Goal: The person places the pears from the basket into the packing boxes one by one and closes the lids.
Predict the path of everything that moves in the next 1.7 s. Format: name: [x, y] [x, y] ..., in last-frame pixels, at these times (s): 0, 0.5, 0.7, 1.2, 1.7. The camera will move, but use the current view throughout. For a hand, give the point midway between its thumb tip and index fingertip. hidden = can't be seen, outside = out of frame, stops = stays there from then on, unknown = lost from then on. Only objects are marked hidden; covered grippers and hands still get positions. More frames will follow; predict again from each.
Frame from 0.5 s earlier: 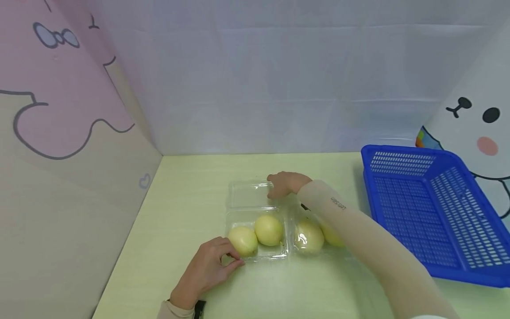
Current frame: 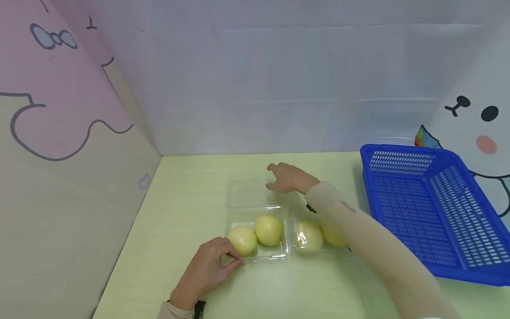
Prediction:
clear plastic clamshell box with two pears: [257, 222] [254, 222] [252, 230] [252, 232] hidden
left hand: [240, 264] [240, 264] [240, 264] [219, 256] unknown
right hand: [266, 177] [262, 173] [263, 200] [269, 241] unknown

